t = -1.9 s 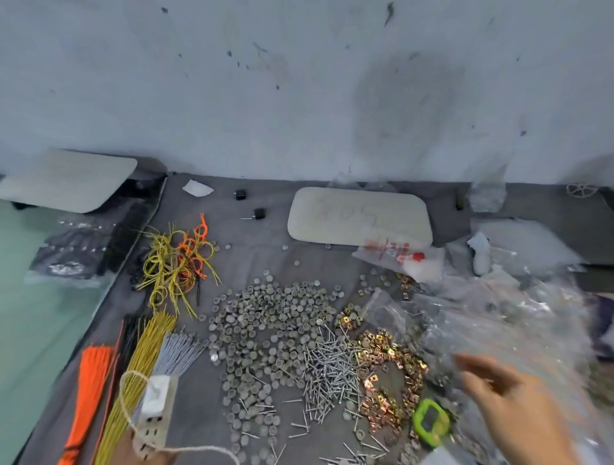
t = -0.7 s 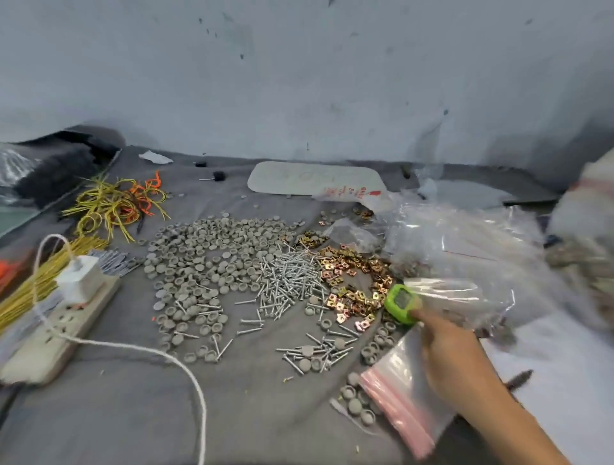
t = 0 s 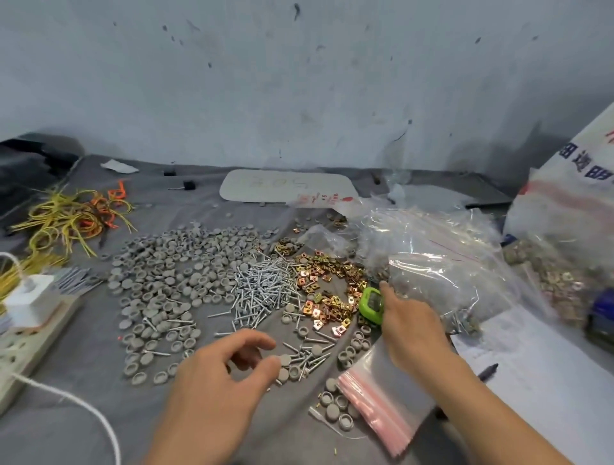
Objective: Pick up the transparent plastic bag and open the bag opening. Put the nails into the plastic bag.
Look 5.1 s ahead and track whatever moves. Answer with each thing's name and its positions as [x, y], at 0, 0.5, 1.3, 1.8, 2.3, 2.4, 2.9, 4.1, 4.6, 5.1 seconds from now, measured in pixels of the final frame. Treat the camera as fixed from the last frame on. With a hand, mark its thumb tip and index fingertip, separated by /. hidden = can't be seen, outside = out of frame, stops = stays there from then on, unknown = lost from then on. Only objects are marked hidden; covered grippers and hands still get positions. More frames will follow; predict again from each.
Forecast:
small transparent zip bag: [389, 383] [389, 383] [377, 378] [283, 318] [255, 329] [245, 322] [232, 322] [255, 319] [254, 312] [243, 307]
left hand: [288, 361]/[284, 334] [279, 338]/[279, 336] [258, 326]/[263, 322] [269, 288]/[284, 298] [257, 321]/[259, 317] [248, 313]/[245, 312] [261, 341]/[254, 343] [262, 330]/[249, 336] [236, 315]/[235, 325] [264, 322]/[268, 318]
right hand: [387, 301]/[383, 283] [376, 379]/[392, 389] [383, 341]/[377, 354] [284, 289]/[277, 299] [268, 306]/[270, 315] [264, 310]/[270, 318] [258, 320]/[255, 350] [282, 305]/[282, 336] [275, 322]/[288, 337] [266, 326]/[253, 326]

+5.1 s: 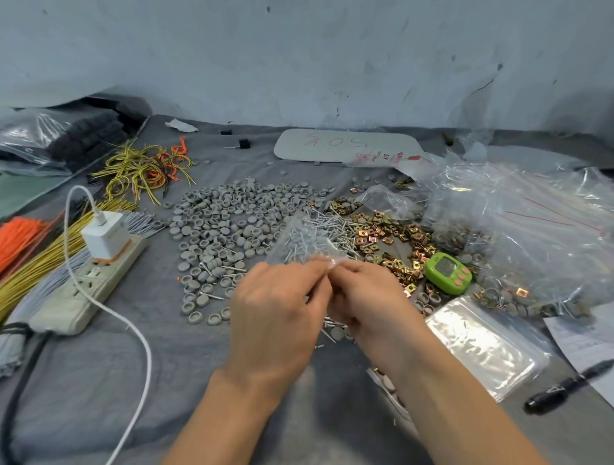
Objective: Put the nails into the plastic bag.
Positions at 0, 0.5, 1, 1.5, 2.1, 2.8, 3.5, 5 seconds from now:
small transparent zip bag: [302, 244] [278, 248] [315, 256] [304, 292] [298, 291] [297, 291] [243, 254] [293, 294]
left hand: [322, 271]/[326, 268] [321, 297]/[347, 277] [292, 316]/[328, 252] [285, 306]/[298, 256] [289, 303]/[302, 260] [312, 296]/[317, 261] [261, 236]/[242, 214] [306, 305]/[312, 268]
right hand: [321, 279]/[308, 276] [301, 274]/[297, 263] [317, 286]/[309, 256] [318, 290]/[304, 275] [346, 334]/[327, 331] [302, 286]/[290, 276] [348, 299]/[336, 299] [346, 301]/[330, 301]

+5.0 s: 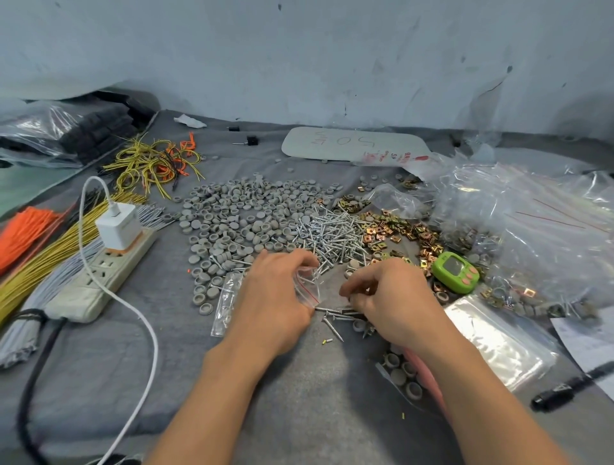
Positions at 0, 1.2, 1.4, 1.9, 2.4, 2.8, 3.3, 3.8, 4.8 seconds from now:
small transparent zip bag: [302, 288] [296, 281] [305, 287] [308, 289] [221, 257] [207, 264] [249, 275] [211, 254] [221, 257]
silver nail: hidden hidden hidden hidden [277, 262] [254, 271] [253, 263] hidden hidden
left hand: [314, 299]/[322, 262] [307, 296]/[307, 262] [316, 295]/[315, 264] [322, 296]/[325, 264] [212, 261]/[219, 229] [205, 275]/[207, 244] [263, 281]/[263, 249] [229, 263]/[213, 229] [223, 276]/[227, 236]
right hand: [354, 297]/[339, 296] [346, 313]/[346, 311] [332, 277]/[336, 274] [309, 279]/[306, 280] [269, 265]/[259, 255] [253, 273]/[251, 271] [246, 272]/[228, 259] [263, 280]/[256, 271] [264, 263]/[248, 263]

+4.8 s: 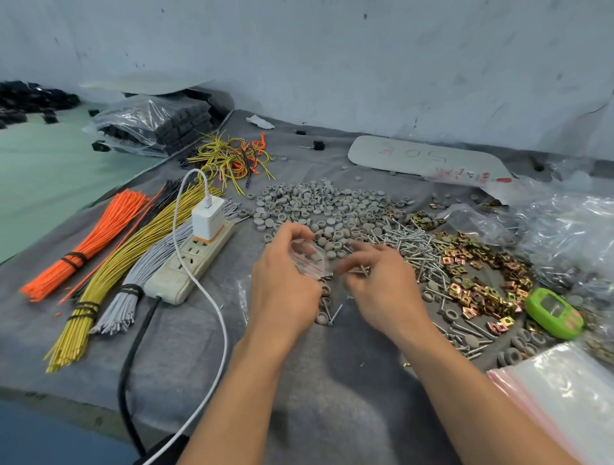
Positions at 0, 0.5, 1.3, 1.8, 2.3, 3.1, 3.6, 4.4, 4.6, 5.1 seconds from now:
small transparent zip bag: [307, 261] [309, 267] [321, 258] [339, 270] [372, 283] [335, 252] [324, 260] [386, 273] [386, 276] [361, 250]
silver nail: hidden hidden [355, 273] [389, 259] [408, 269] hidden hidden hidden hidden hidden
silver nail: hidden hidden hidden hidden hidden hidden [381, 301] [411, 254] [400, 269] hidden
left hand: [305, 280]/[316, 241] [308, 280]/[316, 244] [321, 279]/[325, 223] [327, 289]/[343, 242] [359, 298]/[380, 250] [366, 263]/[339, 216] [335, 236]/[309, 211] [404, 294]/[389, 248] [405, 294]/[390, 254] [386, 260]/[368, 237]
right hand: [342, 272]/[329, 270] [334, 286]/[328, 285] [371, 279]/[360, 272] [386, 258]/[381, 271] [408, 280]/[401, 263] [407, 281]/[398, 277] [401, 302]/[389, 304] [418, 254]/[417, 253] [400, 261]/[402, 267] [417, 292]/[417, 296]

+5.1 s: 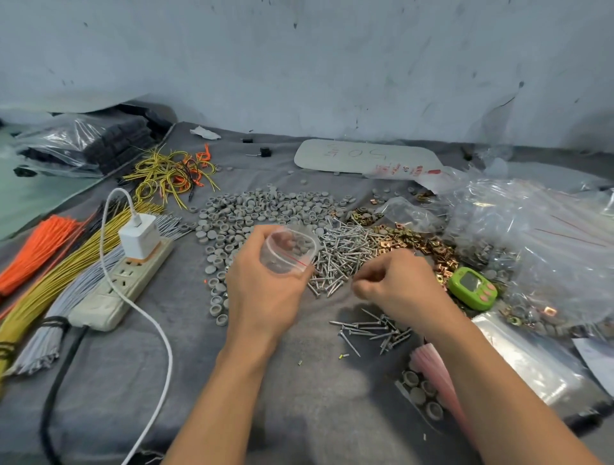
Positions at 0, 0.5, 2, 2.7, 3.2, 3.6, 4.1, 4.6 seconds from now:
small transparent zip bag: [288, 252] [310, 285] [302, 263] [312, 269] [306, 262] [320, 272] [307, 261] [306, 261]
left hand: [314, 259]/[292, 239] [306, 292]/[306, 270] [331, 283]/[305, 258] [338, 289]/[315, 257] [337, 280]/[308, 252] [358, 291]/[322, 256] [344, 279]/[309, 253] [340, 277]/[308, 254]
right hand: [351, 285]/[349, 290] [328, 312]/[335, 314] [343, 290]/[340, 299] [353, 253]/[345, 244] [363, 304]/[361, 303] [346, 236]/[347, 239] [360, 258]/[357, 243] [357, 313]/[353, 314]

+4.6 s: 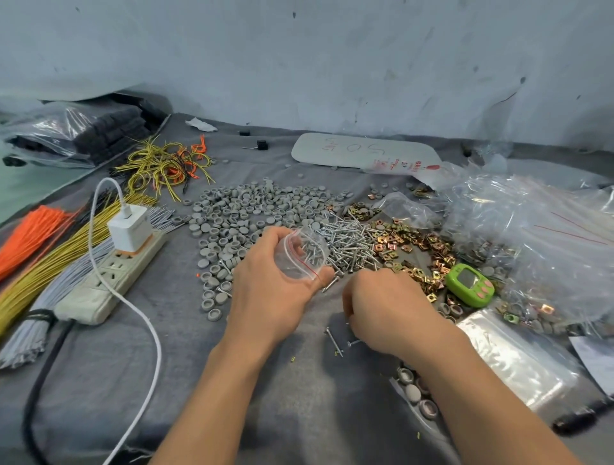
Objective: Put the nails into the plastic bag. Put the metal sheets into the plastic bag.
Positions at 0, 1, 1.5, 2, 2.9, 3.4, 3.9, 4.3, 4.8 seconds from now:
small transparent zip bag: [300, 255] [312, 263] [318, 261] [326, 264] [326, 265] [324, 265] [324, 266] [328, 268] [330, 270]
small brass metal sheets: hidden hidden hidden hidden hidden [408, 282] [401, 286] [398, 287] [385, 263]
left hand: [336, 272]/[303, 247] [340, 285]/[313, 252] [346, 279]/[320, 247] [355, 284]/[329, 250] [355, 287]/[330, 251] [353, 286]/[327, 252] [354, 290]/[328, 253] [357, 292]/[330, 253] [358, 295]/[333, 256]
right hand: [353, 309]/[348, 310] [366, 248]/[353, 227] [412, 277]/[385, 249] [438, 282]/[416, 257] [422, 285]/[407, 276] [411, 286]/[402, 278] [405, 297]/[395, 291] [398, 286]/[392, 288] [392, 255]/[385, 258]

